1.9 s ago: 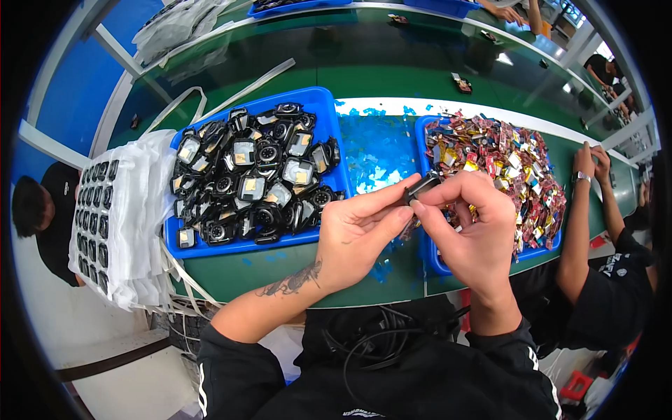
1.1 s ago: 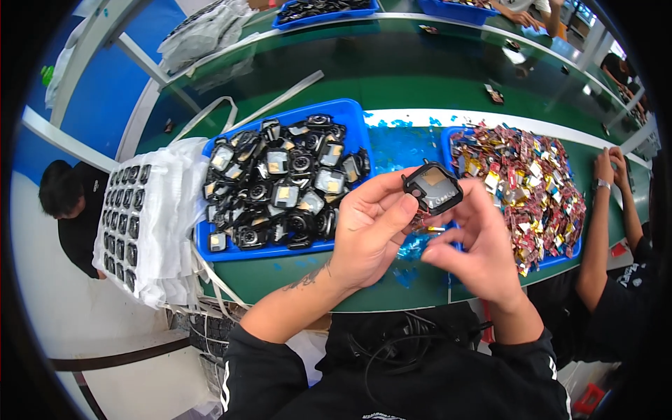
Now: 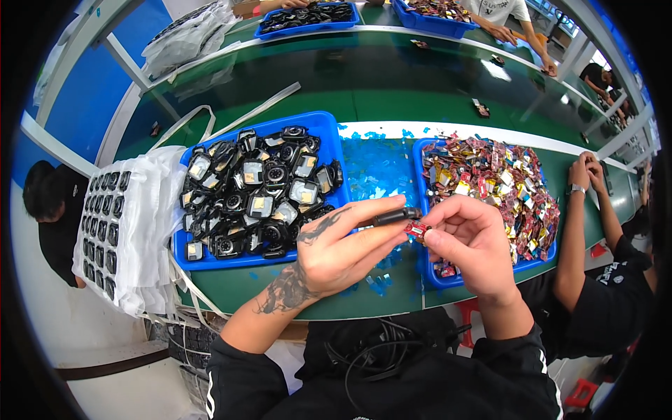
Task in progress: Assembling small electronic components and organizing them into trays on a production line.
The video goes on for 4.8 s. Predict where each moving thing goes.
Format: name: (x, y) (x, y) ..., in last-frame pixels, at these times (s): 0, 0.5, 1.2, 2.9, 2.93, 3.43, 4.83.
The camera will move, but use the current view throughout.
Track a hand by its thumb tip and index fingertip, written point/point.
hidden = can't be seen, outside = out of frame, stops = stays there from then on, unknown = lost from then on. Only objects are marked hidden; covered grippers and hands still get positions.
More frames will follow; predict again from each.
black watch casing: (395, 217) (402, 220) (406, 204) (467, 106) stops
red circuit board with battery: (417, 230) (415, 239) (411, 220) (465, 103) stops
black watch casing: hidden hidden hidden (333, 170) (336, 172) (333, 173) (358, 189)
red circuit board with battery: hidden hidden hidden hidden hidden (494, 143) (393, 203)
left hand: (395, 237)/(401, 220) (397, 239)/(401, 227) (403, 234)/(414, 203) (328, 160)/(327, 152) (331, 162)/(330, 153) (363, 199)/(371, 175) (389, 207)/(394, 202)
right hand: (426, 235)/(424, 223) (433, 239)/(432, 229) (420, 224)/(438, 210) (446, 140)/(442, 130) (447, 141)/(444, 131) (499, 130)/(489, 118) (420, 210)/(418, 199)

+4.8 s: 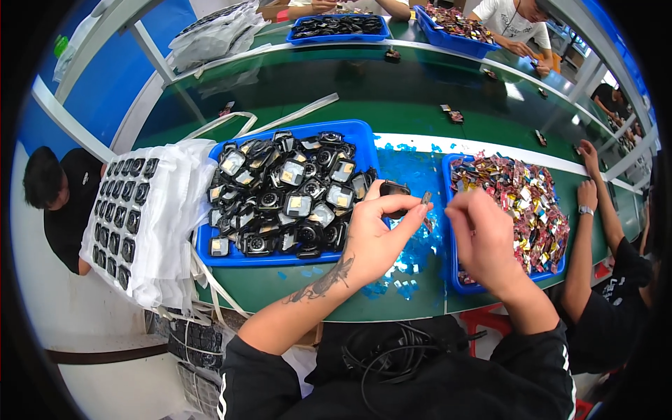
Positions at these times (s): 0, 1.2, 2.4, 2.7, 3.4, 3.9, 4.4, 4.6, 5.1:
black watch casing: (395, 195) (419, 238) (449, 195) (452, 197) (453, 192) (442, 199) (443, 220) (447, 227) (445, 221)
red circuit board with battery: (426, 210) hidden (450, 226) (453, 227) (451, 222) (459, 233) (453, 244) (459, 247) (456, 225)
left hand: (423, 214)/(426, 209) (451, 217)/(455, 192) (423, 223)/(428, 191) (423, 226)/(428, 196) (407, 211)/(417, 181) (410, 220)/(435, 198) (424, 240)/(434, 227) (434, 251)/(440, 235) (434, 241)/(439, 225)
right hand: (451, 218)/(450, 207) (468, 214)/(466, 209) (437, 218)/(441, 211) (437, 218)/(444, 214) (417, 236)/(425, 223) (448, 234)/(455, 214) (460, 238)/(459, 229) (457, 237)/(456, 237) (447, 238)/(458, 212)

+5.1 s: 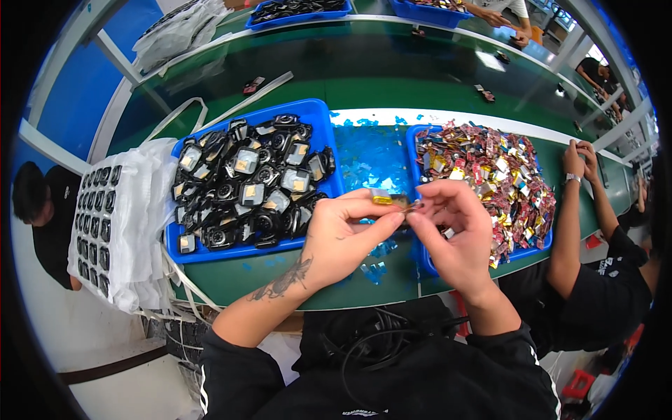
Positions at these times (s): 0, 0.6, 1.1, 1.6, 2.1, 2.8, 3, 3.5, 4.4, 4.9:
black watch casing: (393, 202) (398, 195) (362, 88) (388, 91) stops
red circuit board with battery: (405, 206) (400, 202) (357, 86) (384, 88) stops
black watch casing: hidden hidden hidden hidden (295, 135) (361, 176) (375, 178) (368, 183) (373, 173) (397, 182)
red circuit board with battery: hidden hidden hidden hidden hidden (426, 198) (406, 198) (396, 205) (425, 219) (399, 220)
left hand: (397, 221)/(404, 203) (394, 218)/(403, 184) (303, 151)/(289, 119) (293, 155)/(286, 132) (286, 133)/(292, 116) (393, 195)/(397, 180) (402, 204)/(399, 198) (393, 198)/(398, 201) (369, 177)/(375, 153) (391, 206)/(396, 167)
right hand: (413, 217)/(423, 188) (413, 210)/(429, 170) (392, 96)/(389, 70) (432, 78)/(433, 73) (443, 134)/(439, 125) (442, 168)/(443, 167) (407, 184)/(410, 182) (415, 186)/(402, 165) (426, 213)/(419, 202) (406, 199)/(404, 187)

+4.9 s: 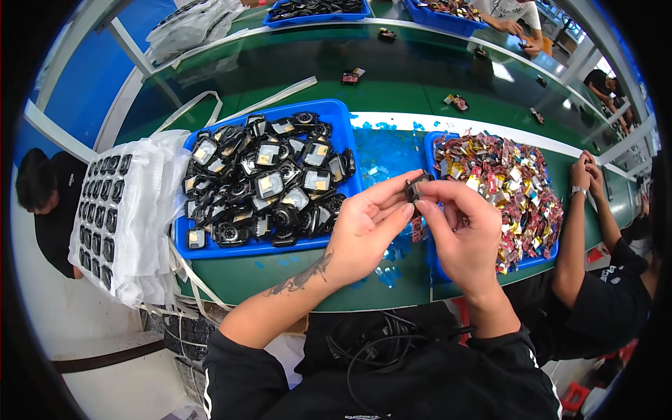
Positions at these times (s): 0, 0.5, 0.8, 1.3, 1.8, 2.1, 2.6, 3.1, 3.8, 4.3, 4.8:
black watch casing: (418, 187) (444, 188) (451, 187) (446, 188) (457, 199) (425, 192) (421, 201) (422, 197) (401, 197) (392, 84) (411, 95)
red circuit board with battery: (418, 225) (439, 222) (449, 223) (442, 223) (449, 233) (431, 224) (435, 228) (439, 202) (405, 195) (387, 80) (409, 91)
left hand: (411, 210)/(417, 172) (411, 216)/(419, 177) (411, 217)/(417, 178) (413, 218)/(418, 180) (410, 218)/(419, 181) (404, 199)/(406, 162) (412, 219)/(424, 197) (417, 218)/(423, 203) (411, 213)/(399, 161) (320, 155)/(308, 144) (341, 148)/(336, 131)
right hand: (426, 204)/(425, 192) (426, 207)/(432, 200) (427, 208)/(431, 200) (428, 210)/(432, 200) (424, 209)/(446, 199) (425, 222)/(433, 202) (444, 213)/(441, 203) (433, 217)/(443, 200) (420, 209)/(436, 180) (401, 94)/(403, 76) (436, 130)/(436, 123)

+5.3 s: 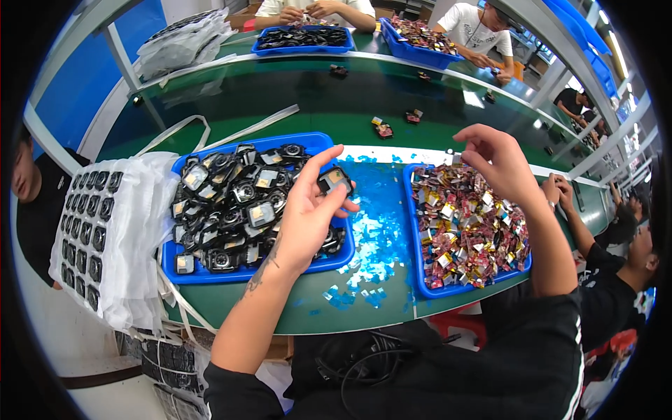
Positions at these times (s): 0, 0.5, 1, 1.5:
black watch casing: (335, 183) (378, 212) (373, 214) (368, 213)
red circuit board with battery: (458, 164) (412, 233) (406, 247) (400, 231)
left hand: (350, 188)/(344, 156) (401, 239)/(404, 220) (400, 243)/(396, 232) (397, 236)/(394, 228)
right hand: (466, 158)/(460, 146) (420, 232)/(423, 211) (410, 225)/(413, 216) (421, 216)/(417, 207)

